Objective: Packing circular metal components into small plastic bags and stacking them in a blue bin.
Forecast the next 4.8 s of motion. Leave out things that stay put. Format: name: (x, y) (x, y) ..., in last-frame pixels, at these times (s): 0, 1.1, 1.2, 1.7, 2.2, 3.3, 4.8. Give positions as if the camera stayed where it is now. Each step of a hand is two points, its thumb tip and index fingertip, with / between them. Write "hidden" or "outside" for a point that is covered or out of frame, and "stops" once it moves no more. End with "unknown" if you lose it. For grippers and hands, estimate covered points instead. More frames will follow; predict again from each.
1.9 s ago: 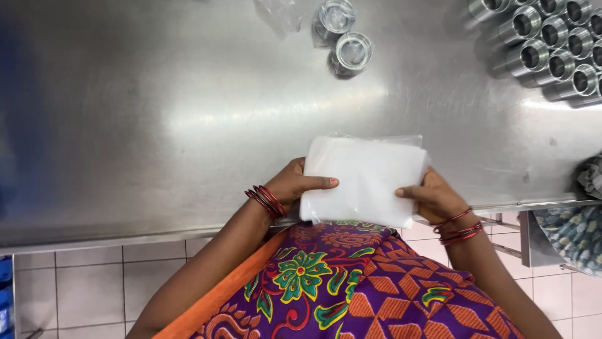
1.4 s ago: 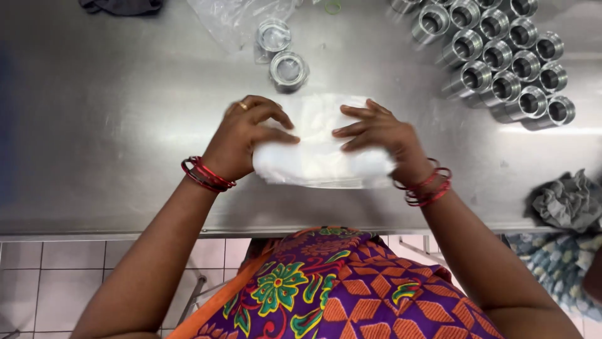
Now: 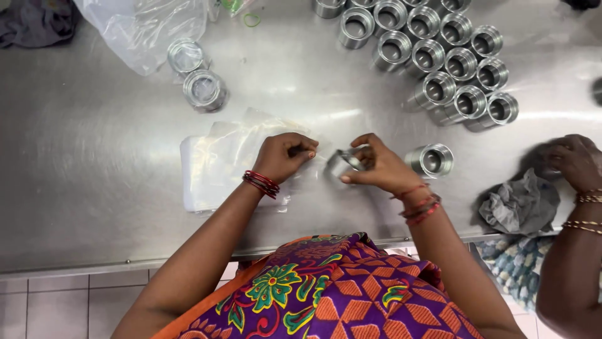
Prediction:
round threaded steel component: (344, 165) (348, 155) (374, 155) (235, 51) stops
round threaded steel component: (433, 160) (433, 160) (433, 160) (398, 170) (339, 177) (267, 78) (267, 78)
round threaded steel component: (357, 26) (357, 26) (357, 26) (357, 26) (357, 26) (357, 26) (326, 150)
left hand: (313, 154)/(314, 151) (332, 159)/(330, 145) (322, 161)/(322, 146) (323, 169)/(321, 165) (346, 160)/(343, 155) (311, 180)/(312, 177) (314, 150)/(315, 142)
right hand: (347, 176)/(354, 148) (345, 162)/(352, 153) (368, 161)/(374, 150) (393, 194)/(397, 154) (326, 191)/(333, 151) (347, 90)/(349, 46) (337, 161)/(334, 146)

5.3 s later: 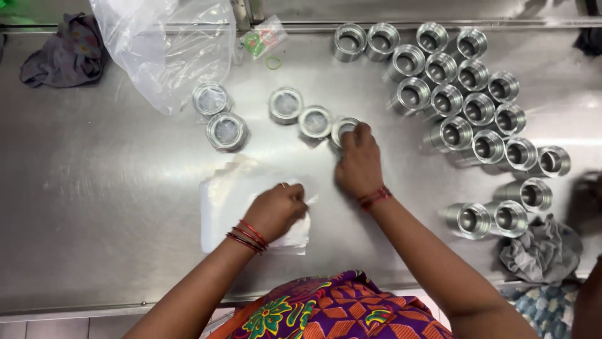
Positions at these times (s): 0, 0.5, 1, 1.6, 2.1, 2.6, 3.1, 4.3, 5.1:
round threaded steel component: (346, 133) (286, 71) stops
round threaded steel component: (349, 41) (350, 74) (360, 183) (328, 184) (303, 104) stops
round threaded steel component: (412, 95) (412, 95) (412, 95) (412, 95) (412, 95) (371, 181) (344, 195) (336, 91) (336, 91)
round threaded steel component: (408, 61) (408, 61) (408, 61) (408, 61) (408, 61) (408, 61) (408, 61) (389, 96) (333, 196)
left hand: (304, 211)/(304, 210) (315, 192)/(314, 193) (339, 182)/(339, 179) (315, 182)/(316, 174) (309, 209)/(303, 206) (327, 187)/(324, 183) (339, 182)/(337, 176) (316, 188)/(317, 189) (323, 197)/(320, 179)
right hand: (349, 155)/(347, 135) (350, 101)/(344, 65) (345, 196)/(338, 170) (331, 193)/(331, 178) (356, 140)/(372, 122) (361, 197)/(366, 171) (326, 197)/(332, 169) (384, 128)/(382, 88) (327, 187)/(334, 177)

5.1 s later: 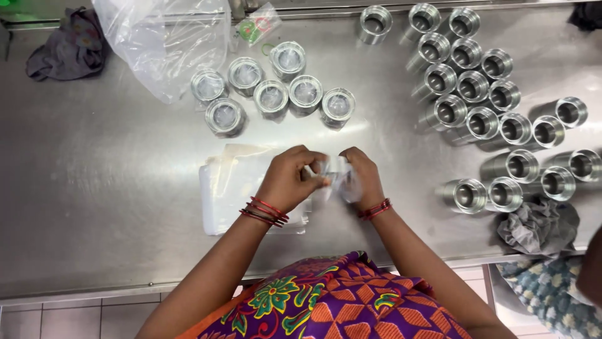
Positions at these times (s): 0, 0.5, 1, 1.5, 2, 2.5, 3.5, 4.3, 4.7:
round threaded steel component: (337, 177) (365, 150) (334, 110) stops
round threaded steel component: (374, 22) (374, 22) (380, 29) (372, 164) (343, 174) (392, 134) (379, 94) stops
round threaded steel component: (450, 112) (450, 112) (450, 112) (450, 112) (450, 112) (450, 112) (355, 197) (393, 140) (368, 125)
round threaded steel component: (440, 78) (440, 78) (440, 78) (440, 78) (440, 78) (440, 78) (440, 78) (440, 78) (428, 105)
left hand: (326, 181)/(323, 163) (319, 180)/(317, 164) (313, 186)/(312, 186) (332, 176)/(330, 173) (326, 190)/(326, 158) (306, 193)/(307, 189) (344, 176)/(344, 171) (320, 192)/(319, 183) (327, 192)/(326, 191)
right hand: (330, 173)/(337, 163) (356, 169)/(356, 156) (379, 57)/(374, 12) (358, 180)/(352, 161) (336, 183)/(343, 172) (382, 163)/(393, 139) (344, 214)/(339, 170) (387, 166)/(389, 151) (405, 123)/(427, 98)

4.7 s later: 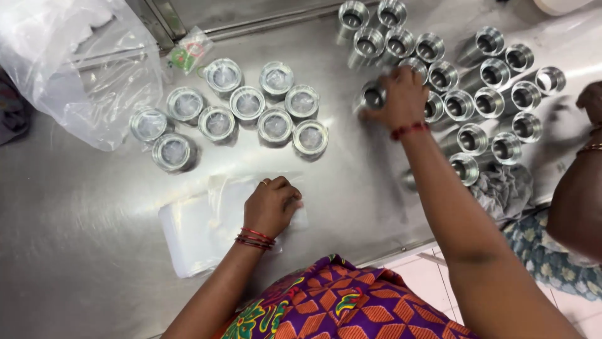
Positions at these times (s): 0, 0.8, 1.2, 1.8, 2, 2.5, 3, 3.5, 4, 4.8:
round threaded steel component: (373, 98) (311, 195) (317, 196) (333, 114) stops
round threaded steel component: (428, 175) (428, 175) (428, 175) (403, 174) (343, 205) (317, 211) (324, 197) (372, 102) stops
round threaded steel component: (432, 106) (432, 106) (432, 106) (432, 106) (432, 106) (432, 106) (432, 106) (432, 106) (358, 179) (323, 190)
left hand: (300, 200)/(299, 199) (306, 198)/(302, 189) (306, 202)/(303, 183) (292, 206)/(291, 203) (299, 203)/(297, 199) (307, 207)/(305, 197) (314, 202)/(310, 186) (311, 216)/(310, 212) (306, 196)/(304, 194) (314, 196)/(311, 179)
right hand: (364, 116)/(379, 87) (307, 193)/(313, 184) (323, 203)/(325, 187) (401, 201)/(407, 158) (349, 222)/(344, 187) (304, 208)/(307, 192) (332, 203)/(336, 189) (398, 134)/(415, 108) (358, 192)/(360, 156) (324, 203)/(327, 188)

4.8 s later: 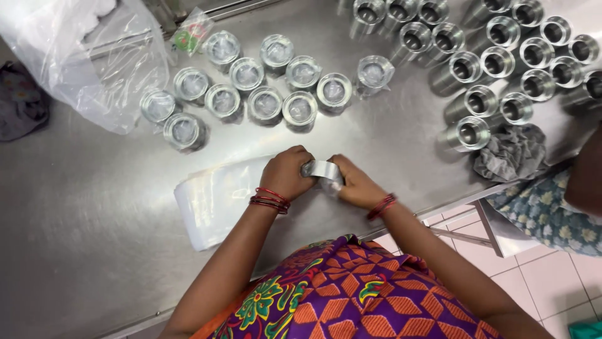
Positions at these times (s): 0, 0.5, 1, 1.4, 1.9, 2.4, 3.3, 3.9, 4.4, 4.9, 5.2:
round threaded steel component: (323, 171) (364, 113) (364, 113) (364, 113) (364, 113) (364, 113) (364, 113) (310, 106) (314, 94) stops
round threaded steel component: (470, 134) (470, 134) (360, 167) (323, 190) (322, 170) (319, 172) (346, 150) (303, 140) (307, 130) stops
round threaded steel component: (464, 68) (464, 68) (464, 68) (464, 68) (464, 68) (464, 68) (464, 68) (464, 68) (339, 141) (335, 184) (303, 176)
left hand: (315, 178)/(312, 161) (293, 187)/(291, 182) (309, 176)/(307, 171) (319, 177)/(319, 171) (302, 178)/(304, 165) (312, 177)/(314, 158) (279, 196)/(281, 190) (299, 204)/(298, 197) (299, 186)/(298, 186) (315, 185)/(313, 182) (304, 188)/(302, 174)
right hand: (326, 185)/(329, 170) (393, 157)/(416, 131) (355, 177)/(378, 130) (320, 210)/(308, 164) (327, 179)/(331, 169) (323, 173)/(325, 160) (347, 171)/(381, 105) (319, 165)/(315, 87) (343, 156)/(347, 123) (338, 197)/(325, 160) (312, 181)/(314, 167)

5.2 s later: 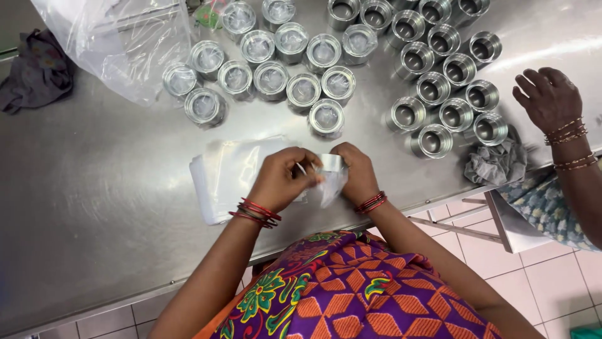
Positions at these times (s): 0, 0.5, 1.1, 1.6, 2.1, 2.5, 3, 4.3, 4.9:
round threaded steel component: (328, 165) (365, 157) (371, 99) stops
round threaded steel component: (406, 114) (406, 114) (377, 157) (337, 180) (340, 163) (371, 136) (371, 125) stops
round threaded steel component: (434, 141) (434, 141) (434, 141) (434, 141) (434, 141) (434, 141) (401, 172) (377, 169) (389, 115)
round threaded steel component: (455, 114) (455, 114) (455, 114) (455, 114) (455, 114) (455, 114) (455, 114) (455, 114) (446, 139)
left hand: (322, 178)/(321, 163) (311, 177)/(309, 154) (320, 174)/(320, 173) (332, 166)/(329, 162) (326, 168)/(327, 154) (323, 189)/(324, 184) (331, 178)/(330, 173) (329, 178)/(326, 157) (318, 176)/(315, 175)
right hand: (328, 171)/(331, 157) (363, 165)/(365, 151) (380, 173)/(375, 137) (325, 192)/(323, 154) (337, 182)/(336, 164) (374, 160)/(372, 134) (394, 192)/(401, 148) (378, 175)/(380, 166) (424, 164)/(436, 126)

